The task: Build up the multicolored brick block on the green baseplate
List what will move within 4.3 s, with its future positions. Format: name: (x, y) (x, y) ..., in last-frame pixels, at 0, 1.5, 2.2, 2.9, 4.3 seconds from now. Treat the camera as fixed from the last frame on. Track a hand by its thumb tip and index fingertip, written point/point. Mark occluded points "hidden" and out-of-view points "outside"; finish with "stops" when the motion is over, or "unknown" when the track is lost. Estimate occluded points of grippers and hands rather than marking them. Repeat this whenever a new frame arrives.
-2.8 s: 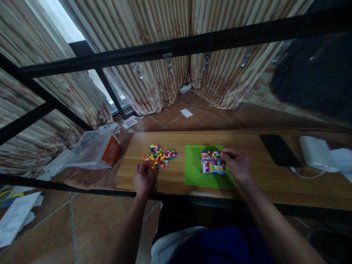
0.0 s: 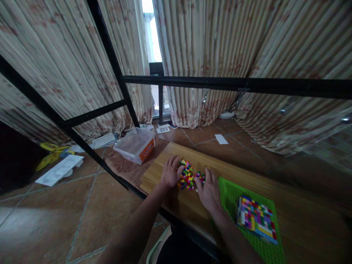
pile of loose multicolored bricks: (189, 177) (199, 188) (197, 185) stops
left hand: (183, 167)/(179, 158) (188, 177)/(195, 175) (191, 205)/(191, 189) (193, 205)/(193, 192) (193, 204)/(194, 193)
right hand: (197, 178)/(204, 169) (215, 190)/(210, 183) (206, 203)/(205, 207) (201, 196)/(200, 192) (198, 190)/(196, 188)

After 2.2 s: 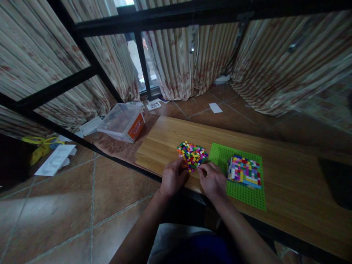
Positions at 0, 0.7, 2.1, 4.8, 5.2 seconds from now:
small yellow brick: hidden hidden hidden (276, 179) (255, 160)
right hand: (199, 167)/(198, 171) (194, 162)/(193, 159) (192, 158)/(189, 156) (278, 181)/(269, 175) (256, 163)/(249, 160)

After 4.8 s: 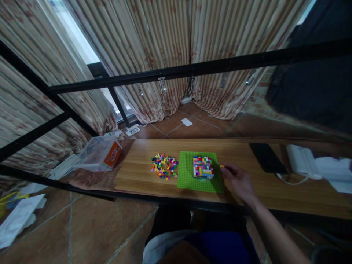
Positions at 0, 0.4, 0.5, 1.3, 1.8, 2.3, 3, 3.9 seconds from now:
small yellow brick: (222, 166) (209, 157) (209, 157) (210, 158) (209, 158) (209, 159) hidden hidden
small pink brick: hidden (202, 238) (200, 233) hidden hidden (190, 206) (187, 196) (214, 160)
right hand: (221, 167)/(219, 165) (210, 159)/(206, 158) (209, 160)/(205, 159) (210, 162)/(208, 159) (209, 161)/(207, 160) (209, 161)/(207, 160) (190, 197)/(185, 195) (216, 159)/(213, 161)

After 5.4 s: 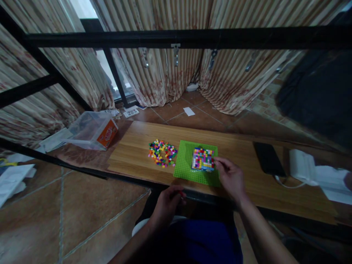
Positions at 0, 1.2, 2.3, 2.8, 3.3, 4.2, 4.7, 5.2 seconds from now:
right hand: (215, 163)/(212, 160) (215, 158)/(215, 157) (214, 153)/(212, 153) (217, 149)/(215, 150) (211, 150)/(211, 152) (207, 146)/(206, 150) (217, 142)/(208, 149) (192, 134)/(194, 139)

